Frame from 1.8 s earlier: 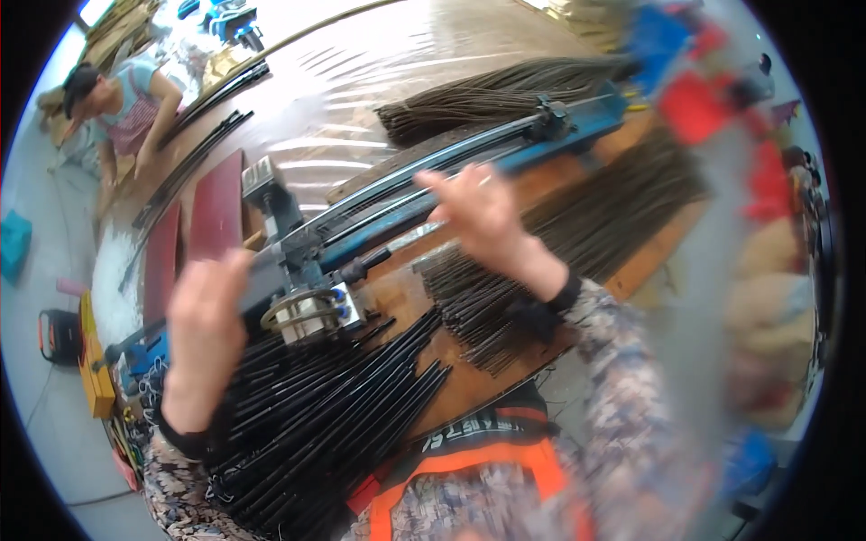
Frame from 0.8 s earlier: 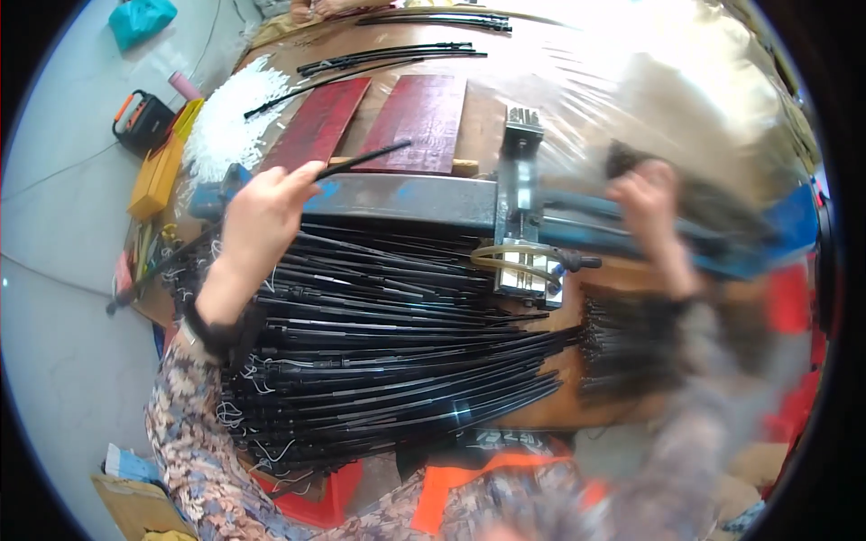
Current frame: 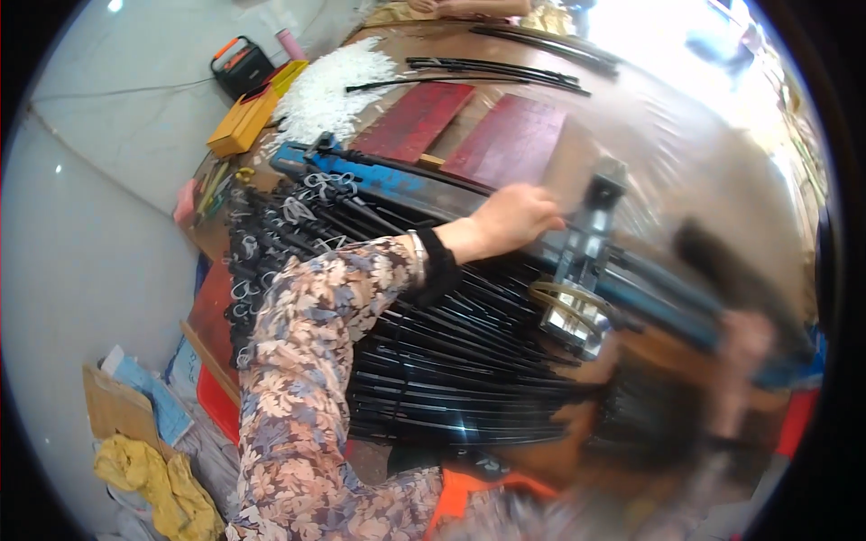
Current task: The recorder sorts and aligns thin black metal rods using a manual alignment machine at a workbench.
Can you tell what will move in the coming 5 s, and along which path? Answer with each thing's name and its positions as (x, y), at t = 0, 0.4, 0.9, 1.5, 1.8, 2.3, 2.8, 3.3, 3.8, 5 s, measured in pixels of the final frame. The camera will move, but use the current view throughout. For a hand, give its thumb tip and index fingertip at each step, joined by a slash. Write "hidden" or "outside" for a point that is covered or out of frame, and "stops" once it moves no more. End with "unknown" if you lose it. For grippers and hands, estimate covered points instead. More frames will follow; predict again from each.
black metal rod: (440, 176) (461, 186) (485, 201) (477, 134) hidden hidden hidden hidden hidden hidden
black metal rod: hidden hidden hidden hidden (457, 364) (482, 369) (568, 340) (642, 308) (644, 284) (328, 164)
long thin coil spring: hidden hidden hidden hidden hidden (661, 408) (683, 419) (706, 415) (699, 398) (631, 86)
left hand: (557, 225)/(543, 222) (541, 214)/(530, 213) (531, 211)/(525, 207) (493, 365)/(492, 360) (513, 376)/(514, 372) (515, 387)/(537, 378) (593, 365)/(611, 358) (648, 327)/(665, 323) (640, 301)/(667, 304) (359, 159)/(369, 137)
right hand: (727, 320)/(730, 308) (645, 346)/(655, 328) (603, 327)/(611, 301) (615, 356)/(619, 355) (611, 370)/(612, 364) (609, 386)/(610, 379) (633, 398)/(667, 376) (693, 384)/(731, 359) (681, 369)/(713, 347) (594, 207)/(587, 206)

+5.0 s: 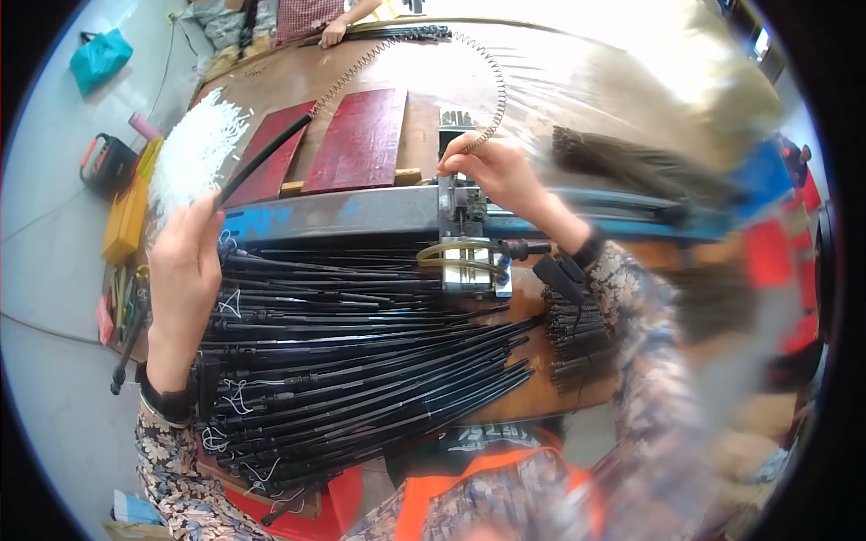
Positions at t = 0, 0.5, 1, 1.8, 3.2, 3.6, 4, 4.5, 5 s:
black metal rod: (189, 233) (208, 234) (309, 187) (301, 202) hidden hidden hidden hidden hidden
black metal rod: hidden hidden hidden hidden (402, 357) (426, 343) (456, 318) (526, 221) (544, 217)
long thin coil spring: (440, 34) (394, 77) hidden hidden hidden hidden hidden hidden hidden
long thin coil spring: hidden hidden hidden hidden hidden (623, 301) (632, 317) (664, 287) (666, 280)
left hand: (214, 216)/(215, 191) (254, 213)/(261, 185) (431, 185)/(427, 176) (427, 190)/(420, 189) (457, 345)/(460, 333) (455, 344)/(492, 308) (502, 324)/(537, 305) (550, 250)/(574, 236) (554, 251)/(590, 228)
right hand: (449, 159)/(443, 161) (484, 177)/(480, 178) (657, 198)/(655, 195) (605, 233)/(598, 217) (557, 292)/(555, 276) (560, 312)/(555, 288) (568, 328)/(568, 294) (636, 271)/(652, 244) (664, 255)/(681, 233)

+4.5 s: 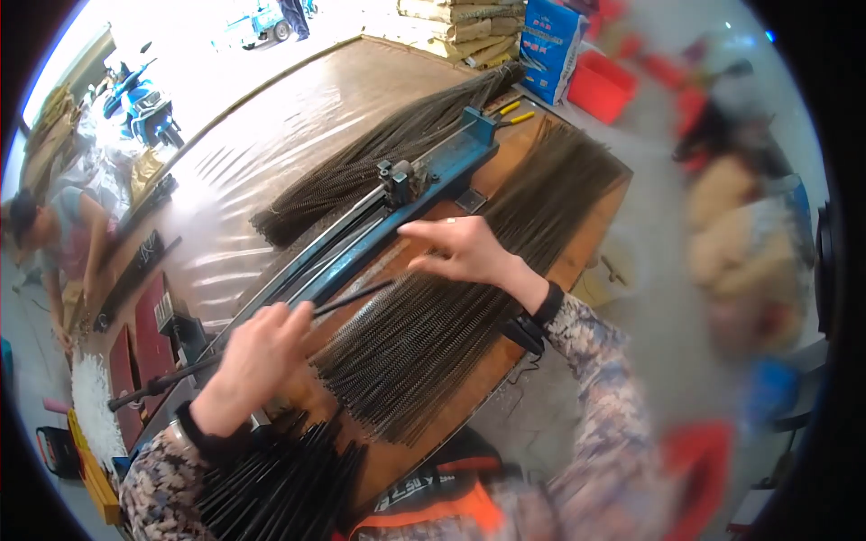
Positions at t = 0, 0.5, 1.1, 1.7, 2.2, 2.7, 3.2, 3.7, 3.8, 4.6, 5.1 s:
black metal rod: (250, 345) (264, 325) (206, 368) (79, 457) (82, 498) (105, 504) (136, 435) (147, 422) (144, 423) (161, 406) (128, 382)
long thin coil spring: (460, 250) (466, 235) (382, 286) (118, 282) (86, 328) (85, 291) hidden hidden hidden hidden hidden
left hand: (297, 342)/(304, 313) (306, 336)/(316, 289) (227, 367)/(238, 336) (83, 441)/(74, 425) (78, 479)/(69, 467) (102, 477)/(94, 465) (169, 397)/(167, 381) (209, 361)/(205, 363) (207, 361)/(200, 361) (198, 367)/(195, 374) (156, 368)/(151, 365)
right hand: (415, 266)/(406, 228) (445, 214)/(439, 181) (343, 305)/(323, 281) (244, 246)/(238, 245) (224, 306)/(224, 302) (185, 355)/(185, 346) (395, 190)/(386, 188) (408, 188)/(404, 184) (412, 188)/(408, 185) (331, 356)/(310, 343) (407, 288)/(411, 291)

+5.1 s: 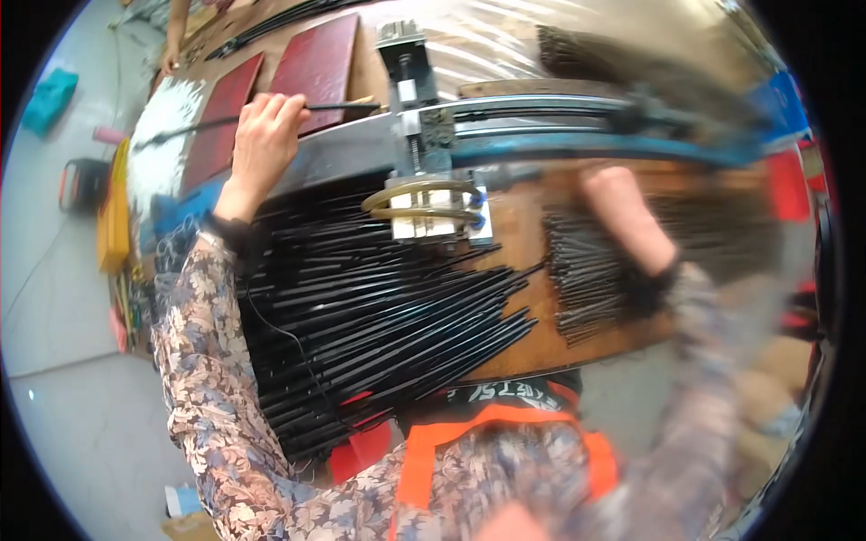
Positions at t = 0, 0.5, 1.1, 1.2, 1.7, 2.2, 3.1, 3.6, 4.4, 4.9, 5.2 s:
black metal rod: hidden (351, 323) (388, 307) (393, 297) (458, 177) (404, 144) (299, 189) (110, 199) (151, 252) (240, 171) (248, 170)
long thin coil spring: hidden hidden (650, 249) (661, 244) (675, 223) (637, 178) (599, 171) outside (347, 91) hidden hidden
left hand: (306, 114)/(303, 108) (390, 301)/(393, 289) (438, 299)/(484, 258) (446, 293)/(494, 253) (498, 196)/(535, 180) (499, 157)/(544, 131) (316, 191)/(368, 155) (135, 154)/(130, 134) (188, 202)/(187, 178) (374, 131)/(360, 127) (389, 129)/(377, 129)
right hand: (595, 183)/(594, 187) (551, 237)/(546, 223) (566, 256)/(576, 251) (573, 257)/(582, 249) (607, 214)/(626, 167) (608, 168)/(625, 133) (552, 169)/(546, 141) (536, 125)/(526, 113) (537, 85)/(533, 87) (642, 112)/(641, 109) (647, 112)/(646, 112)

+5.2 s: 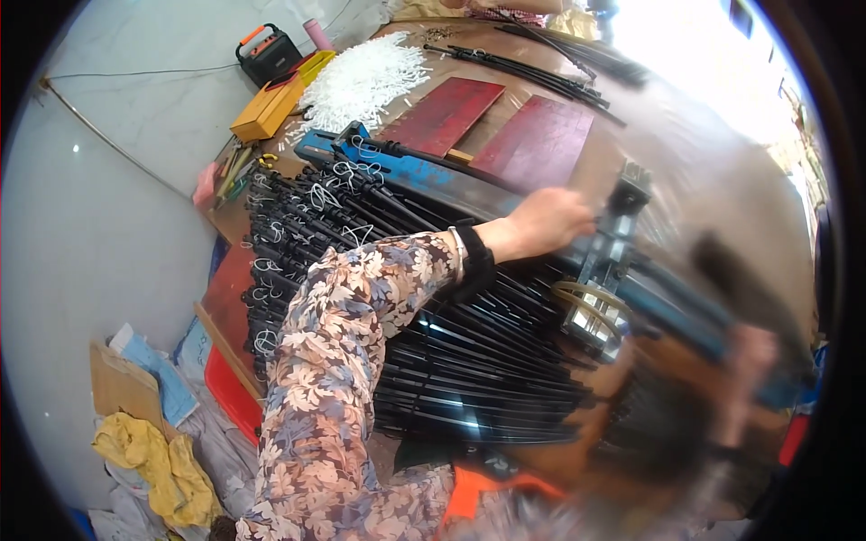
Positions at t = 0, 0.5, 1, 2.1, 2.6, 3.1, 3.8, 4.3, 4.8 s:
black metal rod: (467, 173) (496, 182) (524, 198) hidden hidden hidden hidden hidden hidden
black metal rod: hidden hidden hidden (465, 340) (510, 371) (568, 380) (670, 324) (665, 329) (682, 258)
long thin coil spring: hidden hidden hidden hidden (669, 442) (683, 455) (703, 458) (709, 453) (728, 426)
left hand: (588, 231)/(578, 224) (584, 224)/(573, 220) (573, 216)/(572, 212) (489, 345)/(498, 343) (560, 397)/(598, 385) (598, 409)/(618, 399) (666, 347)/(691, 353) (663, 347)/(678, 351) (679, 293)/(707, 302)
right hand: (745, 332)/(745, 331) (674, 364)/(687, 345) (639, 336)/(646, 319) (645, 409)/(647, 397) (625, 421)/(627, 399) (636, 430)/(658, 414) (690, 411)/(732, 387) (680, 415)/(737, 396) (704, 367)/(732, 339)

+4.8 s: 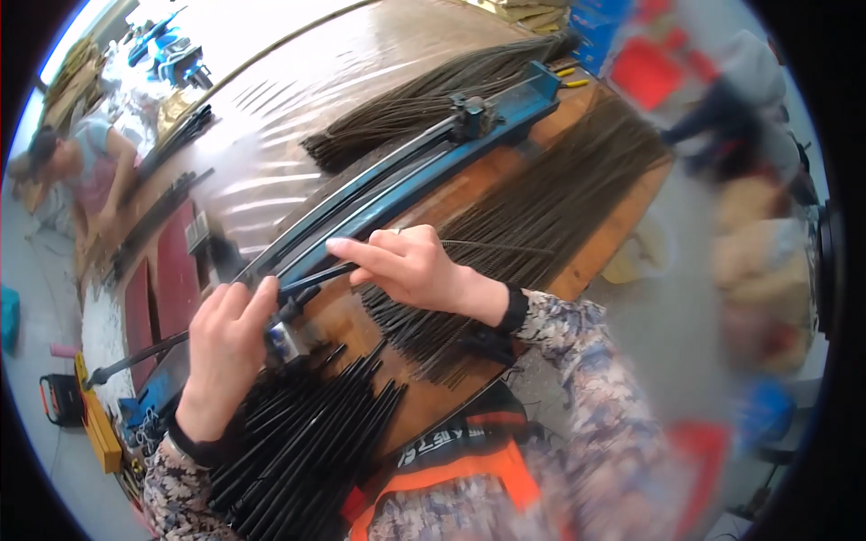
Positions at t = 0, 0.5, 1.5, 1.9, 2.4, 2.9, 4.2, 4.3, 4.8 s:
black metal rod: (216, 322) (94, 414) (165, 361) (173, 358) (176, 360) (189, 334) hidden hidden hidden
black metal rod: hidden hidden hidden hidden hidden hidden (294, 429) (274, 394) (344, 276)
long thin coil spring: (453, 245) (157, 171) hidden hidden hidden hidden hidden hidden hidden
long thin coil spring: hidden hidden hidden hidden hidden hidden (478, 307) (482, 283) (556, 225)
left hand: (256, 311)/(271, 284) (97, 386)/(88, 379) (223, 300)/(217, 303) (234, 302)/(226, 312) (230, 303)/(226, 311) (223, 297)/(218, 301) (339, 408)/(343, 381) (326, 375)/(335, 351) (388, 271)/(397, 245)
right hand: (355, 274)/(334, 239) (215, 281)/(215, 274) (433, 144)/(437, 142) (439, 152)/(427, 144) (369, 294)/(348, 278) (405, 334)/(365, 295) (413, 354)/(383, 342) (443, 299)/(435, 268) (505, 218)/(502, 178)

